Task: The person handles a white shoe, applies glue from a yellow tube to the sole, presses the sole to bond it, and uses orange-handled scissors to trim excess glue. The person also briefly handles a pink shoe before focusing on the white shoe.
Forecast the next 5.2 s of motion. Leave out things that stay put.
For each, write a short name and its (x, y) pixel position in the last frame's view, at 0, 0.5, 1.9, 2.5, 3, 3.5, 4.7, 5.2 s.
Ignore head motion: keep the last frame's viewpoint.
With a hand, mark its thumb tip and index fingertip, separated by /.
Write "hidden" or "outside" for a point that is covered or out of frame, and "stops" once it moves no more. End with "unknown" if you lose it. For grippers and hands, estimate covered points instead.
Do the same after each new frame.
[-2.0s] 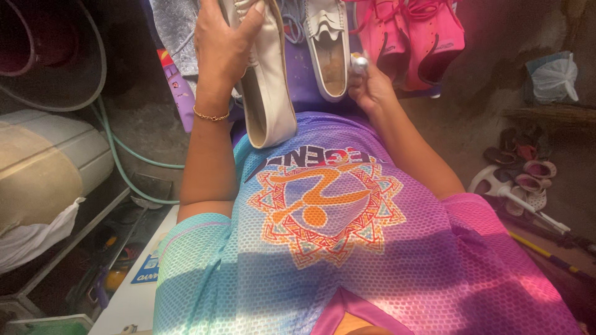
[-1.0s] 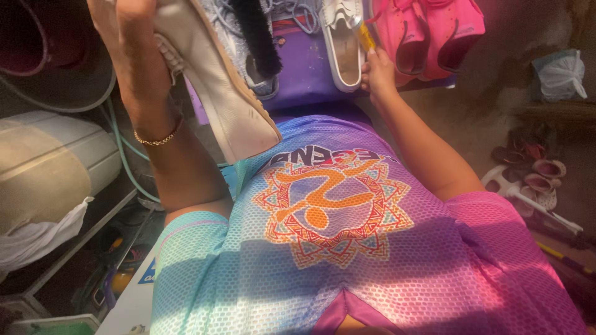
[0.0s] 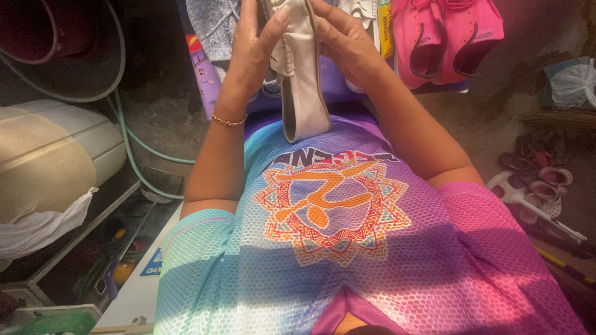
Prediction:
white loafer: (298, 58) (292, 52) (299, 65) (297, 63) (301, 63) (293, 62) (278, 68) (278, 55)
left hand: (284, 16)/outside (286, 23)/outside (279, 29)/(287, 7) (272, 17)/(289, 8) (274, 15)/(285, 4) (265, 13)/outside (278, 76)/(252, 41) (266, 66)/(241, 35)
right hand: (320, 23)/(302, 2) (306, 46)/(291, 2) (303, 50)/(292, 19) (300, 50)/(293, 16) (296, 43)/(294, 16) (291, 32)/(287, 15) (298, 74)/(300, 59) (291, 75)/(299, 50)

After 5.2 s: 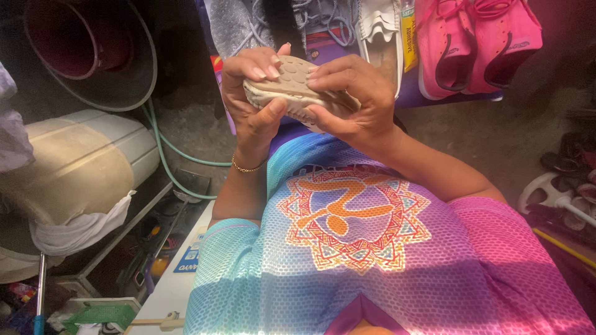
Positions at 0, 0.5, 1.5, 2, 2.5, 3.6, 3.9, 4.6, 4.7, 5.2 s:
white loafer: (296, 89) (291, 85) (296, 77) (299, 78) (316, 78) (331, 62) (313, 61) (321, 65) stops
left hand: (284, 102)/(260, 74) (269, 87)/(255, 64) (268, 81)/(253, 61) (252, 66)/(240, 46) (270, 43)/(259, 4) (311, 61)/(314, 47) (276, 31)/(282, 5) (287, 34)/outside (287, 34)/outside (285, 35)/outside
right hand: (309, 107)/(316, 84) (303, 115)/(310, 82) (309, 101)/(318, 83) (322, 114)/(329, 54) (335, 107)/(330, 56) (339, 72)/(346, 32) (320, 86)/(324, 42) (332, 76)/(334, 35) (330, 78)/(331, 40) (353, 68)/(354, 34)

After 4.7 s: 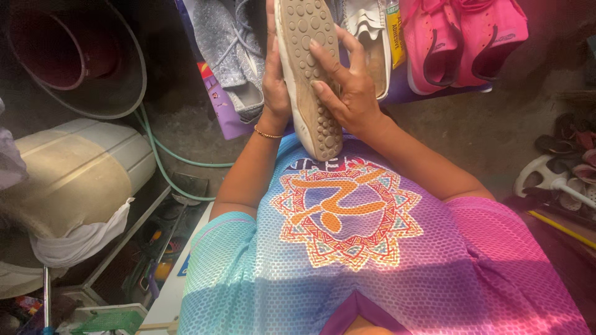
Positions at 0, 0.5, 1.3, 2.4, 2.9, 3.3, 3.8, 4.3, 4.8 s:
white loafer: (309, 73) (310, 70) (308, 58) (343, 62) (340, 54) (335, 60) (338, 43) (310, 44) (331, 72)
left hand: (271, 42)/(272, 3) (268, 44)/(275, 4) (250, 60)/outside (333, 92)/(334, 72) (330, 103)/(329, 65) (308, 130)/(326, 87) (304, 100)/(311, 84) (306, 67)/(325, 61) (304, 77)/(328, 67)
right hand: (317, 84)/(315, 46) (339, 73)/(339, 37) (332, 91)/(337, 76) (361, 40)/(356, 27) (353, 58)/(353, 48) (379, 42)/(383, 27) (360, 59)/(364, 38) (322, 93)/(326, 75) (362, 51)/(343, 17)

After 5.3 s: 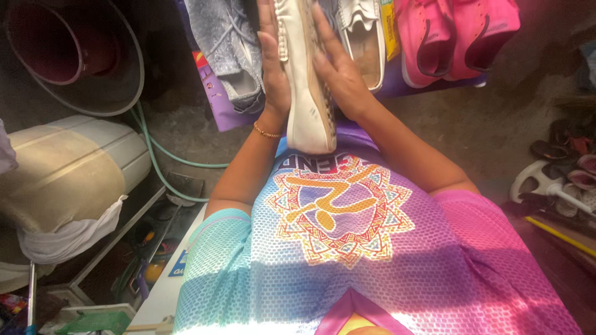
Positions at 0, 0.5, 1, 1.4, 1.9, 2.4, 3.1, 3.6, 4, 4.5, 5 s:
white loafer: (305, 70) (306, 73) (303, 61) (308, 62) (304, 65) (306, 64) (315, 60) (315, 59) (312, 66) (330, 86) (326, 130)
left hand: (266, 40)/outside (294, 45)/(273, 5) (267, 28)/outside (258, 12)/outside (277, 27)/outside (272, 22)/outside (297, 14)/outside (288, 9)/(327, 0) (284, 16)/(316, 2) (290, 50)/(322, 25) (282, 118)/(302, 86)
right hand: (315, 58)/(321, 12) (307, 74)/(310, 16) (318, 60)/(314, 9) (322, 44)/(313, 4) (318, 66)/(304, 13) (320, 47)/outside (329, 16)/outside (347, 25)/outside (327, 77)/(311, 28) (363, 90)/(323, 49) (348, 132)/(308, 108)

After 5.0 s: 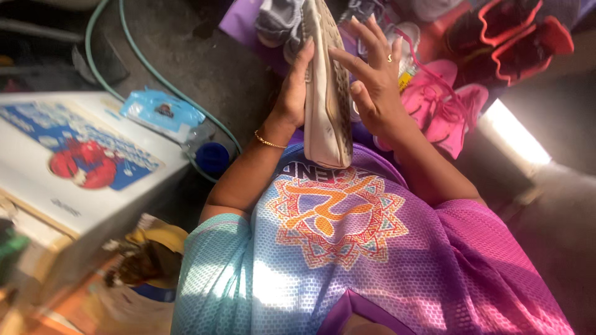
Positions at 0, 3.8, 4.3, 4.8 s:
white loafer: (327, 84) (41, 143) (181, 108) (302, 41)
thin metal tool with orange-red handle: hidden outside outside (524, 13)
left hand: (305, 44)/(337, 43) outside/(1, 110) (136, 73)/(189, 63) outside/(326, 9)
right hand: (357, 82)/(334, 52) outside outside (530, 14)/(497, 13)

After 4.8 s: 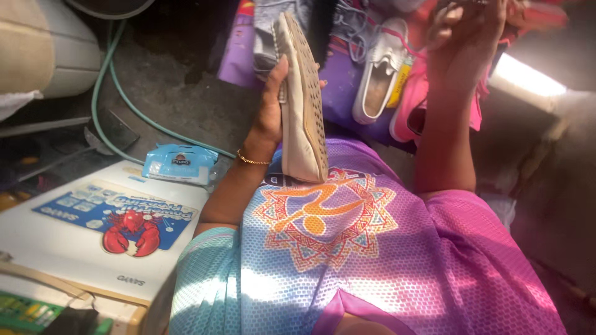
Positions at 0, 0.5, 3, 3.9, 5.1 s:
white loafer: (300, 98) (230, 94) outside (102, 312) (172, 237)
thin metal tool with orange-red handle: (498, 9) outside hidden hidden hidden
left hand: (278, 63)/(311, 61) (193, 65)/(224, 48) outside outside/(84, 329) (135, 257)/(138, 216)
right hand: (505, 8)/(473, 16) outside outside outside unknown

